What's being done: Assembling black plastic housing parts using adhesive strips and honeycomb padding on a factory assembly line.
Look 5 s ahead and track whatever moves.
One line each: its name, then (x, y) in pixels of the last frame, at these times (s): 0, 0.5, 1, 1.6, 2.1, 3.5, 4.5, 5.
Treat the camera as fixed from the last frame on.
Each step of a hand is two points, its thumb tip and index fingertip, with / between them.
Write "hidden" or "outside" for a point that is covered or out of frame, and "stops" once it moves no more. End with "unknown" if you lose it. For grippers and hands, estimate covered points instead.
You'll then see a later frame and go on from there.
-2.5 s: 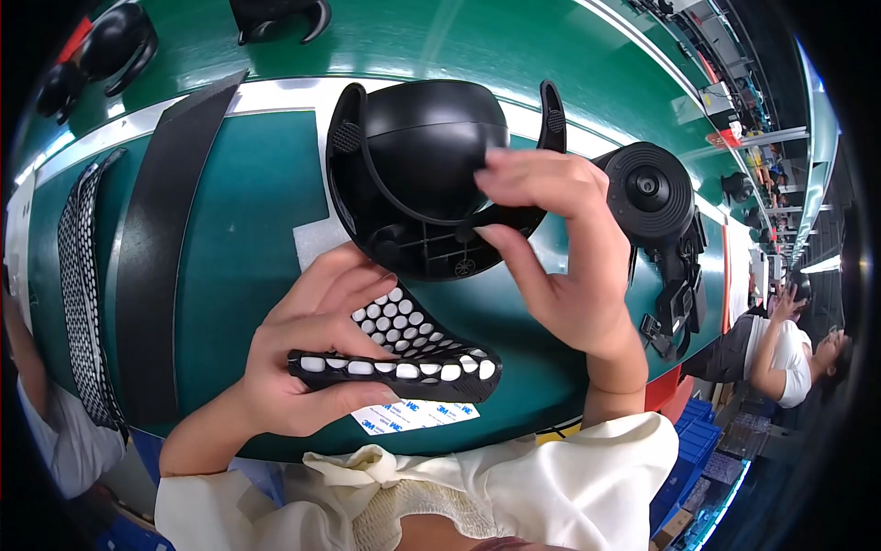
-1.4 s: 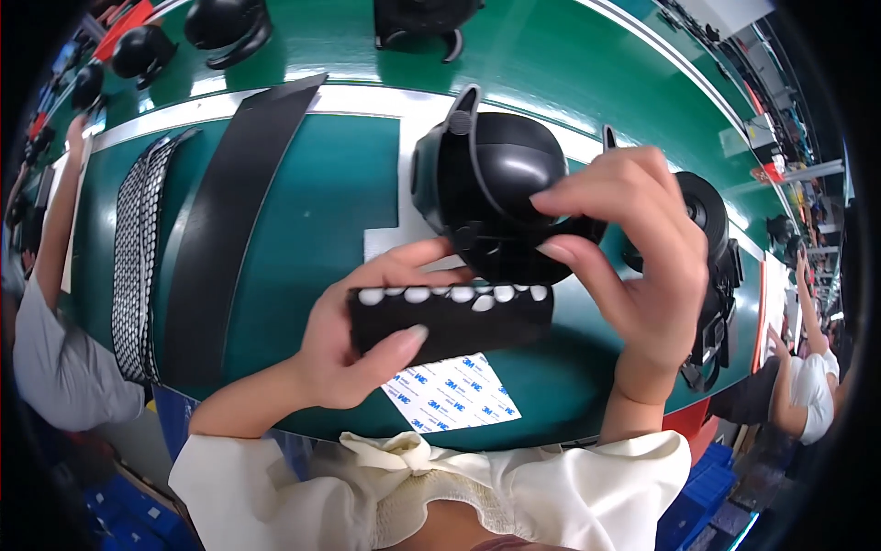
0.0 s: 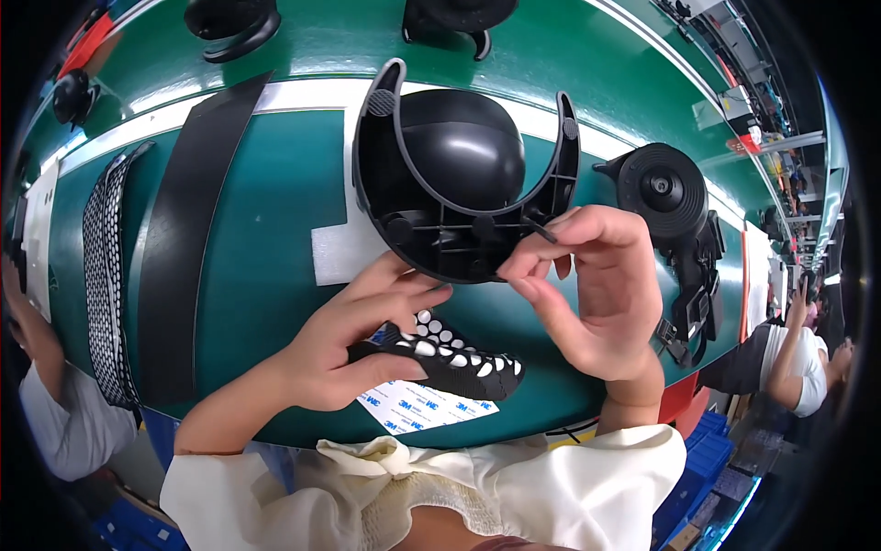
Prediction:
black plastic housing with crescent base: (461, 182) (465, 185) (459, 177) (474, 176) (474, 175) (222, 16) outside outside
black plastic housing with crescent base: (231, 22) (231, 22) (231, 22) (231, 22) (231, 22) (231, 22) (479, 4) (453, 113)
honeycomb adhesive pad sheet with 3M backing: (443, 364) (441, 362) (436, 354) (442, 355) (440, 350) (415, 351) (418, 349) (390, 297)
left hand: (421, 372)/(413, 347) (413, 377)/(406, 347) (404, 356)/(397, 342) (395, 365)/(405, 348) (390, 360)/(392, 336) (448, 363)/(438, 344) (443, 361)/(436, 340) (353, 268)/(380, 233)
right hand: (525, 283)/(557, 226) (510, 278)/(516, 228) (498, 292)/(483, 281) (562, 236)/(562, 224) (551, 234)/(559, 221) (284, 20)/(326, 39) outside (513, 26)/(463, 53)

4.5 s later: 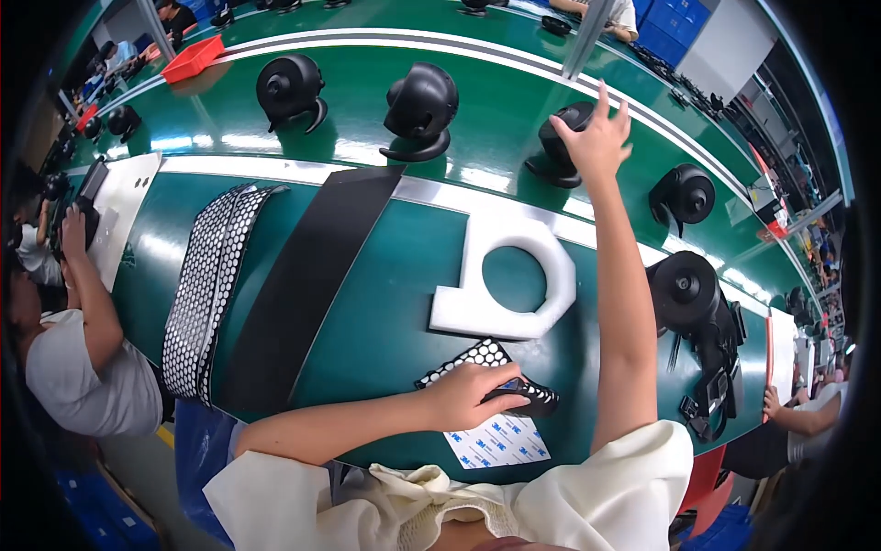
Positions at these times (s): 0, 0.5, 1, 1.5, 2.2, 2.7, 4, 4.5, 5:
black plastic housing with crescent base: (566, 142) (549, 229) (545, 268) (545, 268) (545, 268) (545, 268) (536, 275) (534, 276) (537, 268)
honeycomb adhesive pad sheet with 3M backing: (502, 394) (500, 347) (522, 366) (512, 361) (507, 360) (503, 373) stops
left hand: (521, 403)/(516, 389) (483, 322)/(496, 304) (495, 355)/(493, 349) (499, 381)/(496, 328) (498, 368)/(493, 353) (511, 380)/(508, 361) (521, 379)/(489, 366) (519, 376)/(490, 364) (512, 382)/(492, 365)
right hand: (556, 116)/(598, 88) (590, 168)/(556, 183) (657, 215)/(640, 248) (542, 380)/(544, 335) (570, 369)/(578, 359) (528, 388)/(523, 371) (505, 229)/(498, 170) (503, 220)/(484, 178) (615, 237)/(612, 237)

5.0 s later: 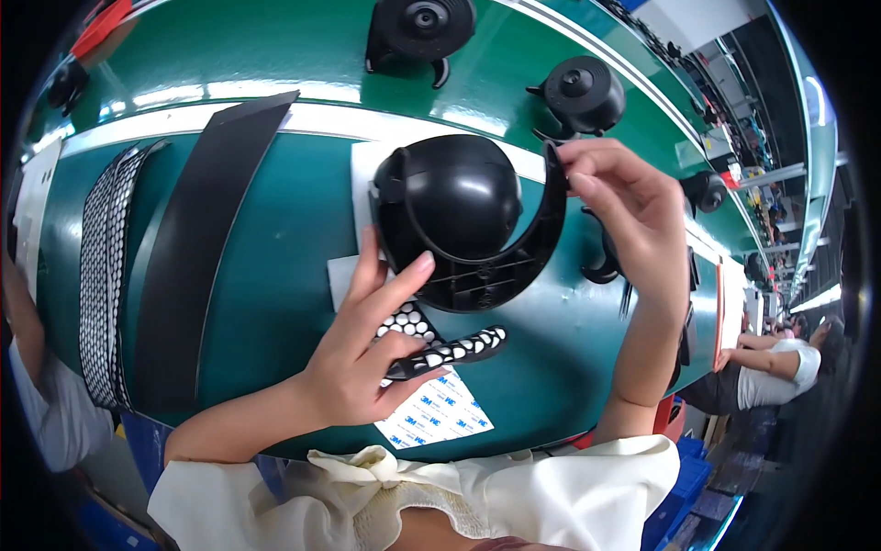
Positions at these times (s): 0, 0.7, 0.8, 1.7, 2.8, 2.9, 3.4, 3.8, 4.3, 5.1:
black plastic housing with crescent base: (464, 218) (467, 219) (467, 219) (468, 217) (468, 213) (468, 213) (468, 213) (455, 213) (442, 207) (434, 204)
honeycomb adhesive pad sheet with 3M backing: (434, 358) (438, 356) (437, 355) (436, 350) (389, 360) (401, 368) (432, 347) (438, 355) (441, 367) (436, 369)
left hand: (438, 366)/(409, 349) (430, 364)/(407, 344) (430, 364)/(406, 342) (425, 355)/(403, 337) (397, 356)/(391, 339) (406, 359)/(394, 346) (417, 357)/(397, 341) (427, 349)/(417, 326) (440, 377)/(424, 354) (432, 375)/(418, 354)
right hand: (579, 177)/(574, 177) (565, 184)/(568, 176) (560, 191)/(568, 177) (559, 168)/(537, 166) (448, 364)/(435, 326) (449, 371)/(450, 347) (475, 343)/(492, 295) (491, 288)/(522, 210) (454, 282)/(455, 212) (463, 334)/(439, 241)

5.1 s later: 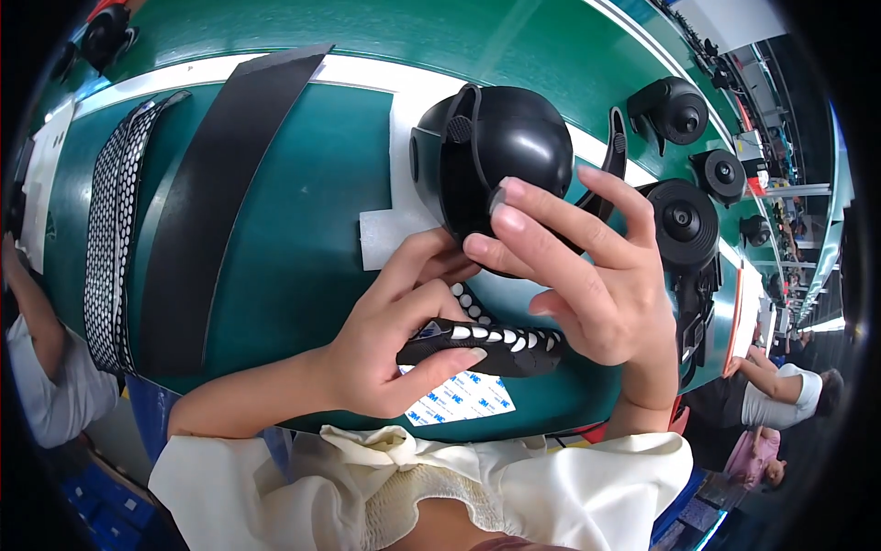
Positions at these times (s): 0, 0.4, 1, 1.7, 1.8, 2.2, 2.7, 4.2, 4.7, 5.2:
honeycomb adhesive pad sheet with 3M backing: (478, 349) (484, 351) (485, 342) (484, 335) (480, 332) (462, 297) (448, 311) (462, 337) (467, 341) (463, 333)
left hand: (473, 355)/(460, 331) (475, 360)/(471, 334) (467, 355)/(474, 334) (462, 343)/(462, 322) (460, 342)/(461, 321) (432, 296)/(416, 273) (432, 321)/(443, 285) (453, 347)/(463, 322) (454, 359)/(467, 339) (448, 353)/(468, 326)
right hand: (520, 314)/(506, 210) (568, 246)/(577, 242) (556, 243)/(560, 232) (559, 267)/(544, 219) (552, 262)/(532, 221) (574, 268)/(558, 222) (502, 319)/(520, 289) (547, 268)/(599, 195) (527, 259)/(555, 204) (543, 279)/(535, 248)

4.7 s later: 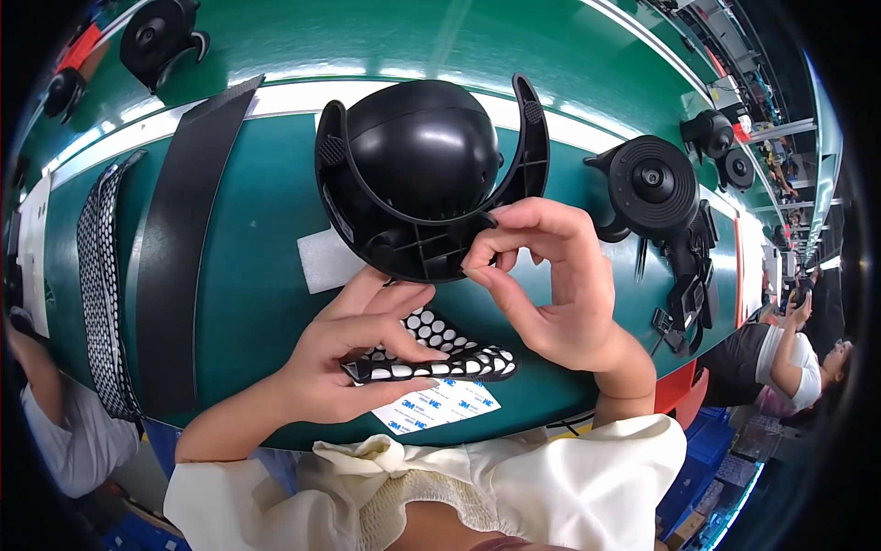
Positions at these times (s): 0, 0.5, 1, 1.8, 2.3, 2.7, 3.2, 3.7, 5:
black plastic housing with crescent base: (429, 176) (423, 175) (409, 171) (401, 170) (391, 162) (375, 160) (461, 20) (519, 8) outside
honeycomb adhesive pad sheet with 3M backing: (434, 364) (427, 358) (415, 347) (408, 341) (398, 331) (391, 326) (413, 357) (416, 347) (386, 331)
left hand: (424, 383)/(432, 363) (416, 379)/(429, 352) (402, 369)/(412, 338) (390, 364)/(399, 328) (372, 350)/(375, 324) (366, 344)/(371, 320) (389, 376)/(378, 351) (405, 365)/(408, 341) (396, 312)/(399, 296)
right hand: (486, 270)/(503, 210) (504, 291)/(485, 264) (544, 217)/(547, 192) (517, 220)/(518, 206) (540, 186)/(534, 189) (489, 164)/(459, 189) (416, 130)/(435, 124) (463, 52)/(489, 59) (659, 191)/(695, 159)

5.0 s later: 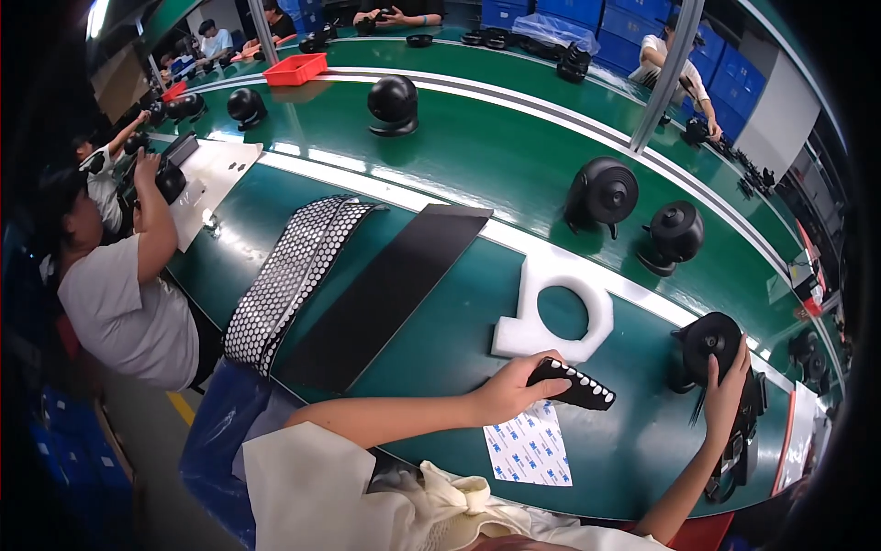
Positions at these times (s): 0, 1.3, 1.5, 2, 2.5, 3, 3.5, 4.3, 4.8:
black plastic housing with crescent base: (392, 105) (418, 106) (435, 107) (569, 236) (567, 294) (575, 298) stops
honeycomb adhesive pad sheet with 3M backing: (553, 395) (423, 353) (424, 355) (424, 389) (513, 348) (555, 367) (552, 372) (546, 368) (534, 369)
left hand: (567, 383)/(567, 378) (395, 376)/(402, 332) (395, 373)/(401, 331) (379, 346)/(406, 332) (492, 323)/(514, 303) (529, 364)/(538, 339) (524, 378)/(523, 351) (536, 380)/(540, 352) (538, 381)/(523, 365)
right hand: (718, 358)/(744, 332) (421, 130)/(419, 87) (438, 126)/(461, 87) (615, 244)/(605, 218) (602, 311)/(598, 267) (645, 331)/(656, 329) (587, 391)/(602, 349) (579, 376)/(590, 351) (567, 378)/(573, 350)

